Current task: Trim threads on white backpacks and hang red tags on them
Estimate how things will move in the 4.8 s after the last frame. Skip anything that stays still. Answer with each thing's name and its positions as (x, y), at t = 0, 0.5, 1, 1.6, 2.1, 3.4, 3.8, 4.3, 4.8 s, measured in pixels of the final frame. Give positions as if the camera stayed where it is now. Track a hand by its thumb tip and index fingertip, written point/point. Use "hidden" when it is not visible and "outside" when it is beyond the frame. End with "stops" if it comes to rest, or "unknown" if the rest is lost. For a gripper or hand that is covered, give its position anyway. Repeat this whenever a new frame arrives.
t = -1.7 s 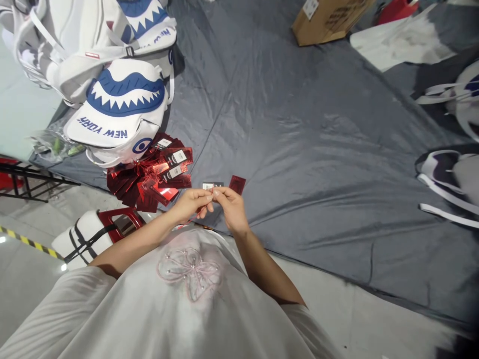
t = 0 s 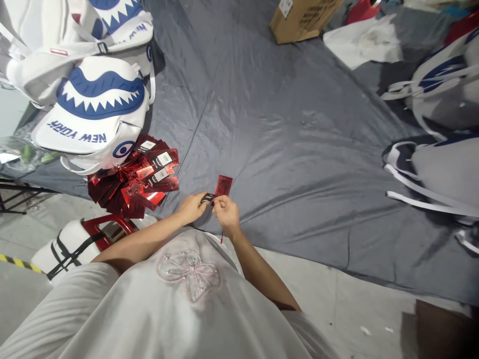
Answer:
shiny red hang tag: (223, 187) (223, 187) (223, 187) (223, 187) (224, 189) (198, 223) (218, 194) (206, 203) (196, 212)
black barcode tag with red back: (206, 200) (206, 203) (219, 199) (218, 220) (211, 214) hidden (212, 224) (185, 193) hidden
thin red tag string: (222, 227) (223, 229) hidden hidden hidden hidden hidden hidden (211, 198)
left hand: (208, 203)/(212, 199) (206, 205)/(212, 199) (210, 211)/(217, 202) (217, 210)/(213, 214) (214, 215)/(225, 197) (212, 205)/(213, 206) (213, 207)/(216, 208) (203, 203)/(208, 196) (132, 172)/(122, 167)
right hand: (212, 199)/(214, 203) (213, 200)/(213, 205) (212, 204)/(212, 207) (226, 214)/(225, 208) (242, 219)/(239, 221) (218, 210)/(212, 210) (214, 210)/(216, 210) (206, 207)/(201, 208) (206, 202)/(206, 203)

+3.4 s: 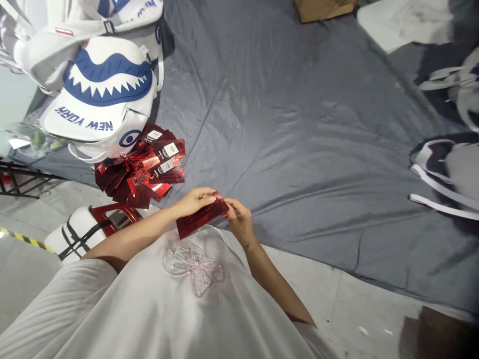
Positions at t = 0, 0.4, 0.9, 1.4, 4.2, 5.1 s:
shiny red hang tag: (202, 216) (224, 188) (211, 197) (200, 205) hidden hidden
black barcode tag with red back: hidden (216, 218) (189, 186) hidden hidden hidden
bunch of shiny red tags: (141, 168) (141, 168) (141, 168) (144, 171) hidden (228, 174)
red stool with white cushion: (86, 231) (86, 231) (86, 231) (86, 231) (87, 203) hidden
left hand: (217, 199)/(218, 200) (218, 201)/(221, 202) (208, 196)/(213, 190) (136, 163)/(126, 157) (80, 196)/(80, 198) (31, 172)/(36, 172)
right hand: (223, 204)/(217, 204) (218, 204)/(221, 204) (211, 200)/(206, 202) (211, 196)/(210, 196) (118, 164)/(116, 165) (113, 194)/(105, 188)

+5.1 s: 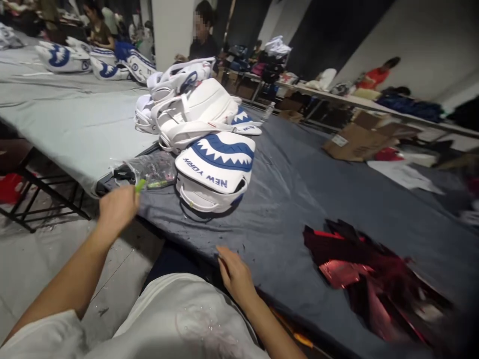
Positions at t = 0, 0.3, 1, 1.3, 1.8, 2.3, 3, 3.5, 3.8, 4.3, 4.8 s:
white backpack with blue shark mouth: (215, 172) (215, 172) (231, 201) (240, 215) (240, 220) (215, 211) (200, 227) (199, 223) (201, 222) (200, 222) (213, 216)
green thread-trimming pen: (140, 185) (178, 206) (298, 273) (348, 276) (257, 232) (287, 238) (274, 250) (266, 244) (266, 244) (261, 242) (304, 255)
left hand: (142, 198)/(139, 199) (227, 268)/(226, 271) unknown
right hand: (223, 259)/(215, 247) (226, 263)/(220, 243) (296, 264)/(289, 254) (337, 259)/(352, 251) (257, 234)/(253, 223) (274, 227)/(278, 226) (262, 242)/(271, 236) (258, 237)/(266, 232) (259, 237)/(266, 232) (254, 236)/(263, 232) (288, 239)/(288, 231)

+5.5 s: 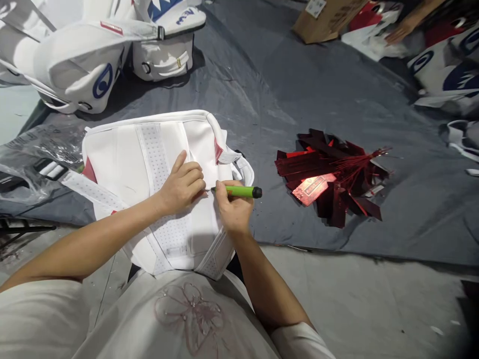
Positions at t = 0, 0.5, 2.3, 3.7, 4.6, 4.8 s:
white backpack with blue shark mouth: (161, 191) (157, 186) (176, 229) (207, 254) (193, 245) (193, 244)
green thread-trimming pen: (239, 190) (239, 183) hidden (222, 213) (205, 197) (204, 194)
left hand: (209, 192)/(202, 190) (208, 189)/(200, 188) (207, 223)/(195, 210) (189, 195)/(205, 169) (178, 196)/(187, 160) (182, 197)/(189, 159)

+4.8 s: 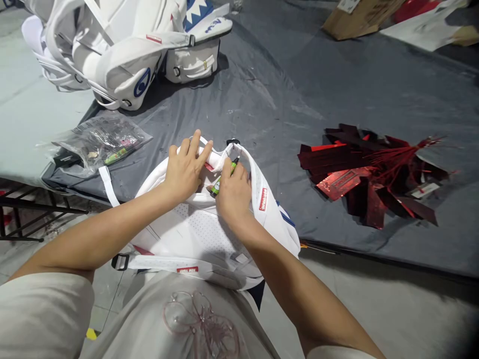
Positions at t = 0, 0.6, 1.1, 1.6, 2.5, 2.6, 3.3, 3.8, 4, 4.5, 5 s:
white backpack with blue shark mouth: (211, 221) (203, 212) (194, 208) (195, 206) (192, 209) (192, 209) (194, 210) (202, 213) (203, 217) (208, 226) (196, 224)
green thread-trimming pen: (224, 177) (220, 193) (215, 197) (210, 195) (210, 195) (211, 196) (209, 196) (208, 191) (206, 194) (189, 206) (181, 200)
left hand: (203, 178)/(212, 142) (214, 177)/(206, 137) (215, 172)/(209, 140) (215, 172)/(210, 139) (204, 172)/(209, 139) (200, 169)/(208, 140) (206, 174)/(209, 139) (198, 173)/(206, 140) (185, 182)/(204, 139) (158, 189)/(169, 144) (149, 188)/(160, 144)
right hand: (218, 175)/(226, 159) (212, 198)/(207, 188) (209, 198)/(202, 192) (205, 197)/(200, 191) (204, 193)/(202, 190) (204, 193)/(202, 190) (206, 195)/(202, 190) (204, 192)/(200, 188) (204, 194)/(199, 189) (182, 207)/(178, 199) (176, 201)/(173, 194)

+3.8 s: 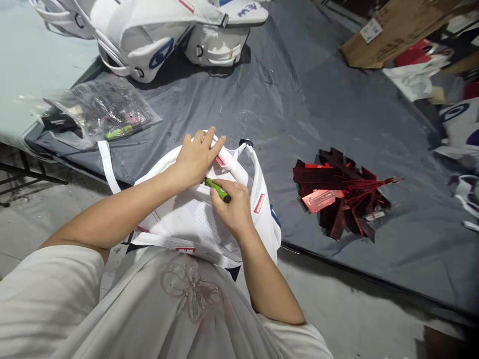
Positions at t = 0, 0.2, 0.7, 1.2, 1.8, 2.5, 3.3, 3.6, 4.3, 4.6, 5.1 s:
white backpack with blue shark mouth: (206, 207) (208, 212) (210, 220) (201, 218) (199, 214) (200, 209) (201, 205) (202, 203) (199, 202) stops
green thread-trimming pen: (218, 189) (216, 192) (198, 200) (193, 195) (174, 188) (172, 187) (173, 186) (180, 186) (175, 183) stops
left hand: (209, 169)/(224, 138) (195, 175)/(223, 138) (167, 178)/(188, 135) (159, 176)/(178, 133) (158, 171)/(174, 131) (161, 169)/(176, 131) (164, 170)/(177, 131) stops
right hand: (214, 190)/(210, 185) (215, 192)/(210, 186) (192, 200)/(188, 193) (188, 195)/(185, 186) (169, 189)/(166, 179) (170, 186)/(166, 177) stops

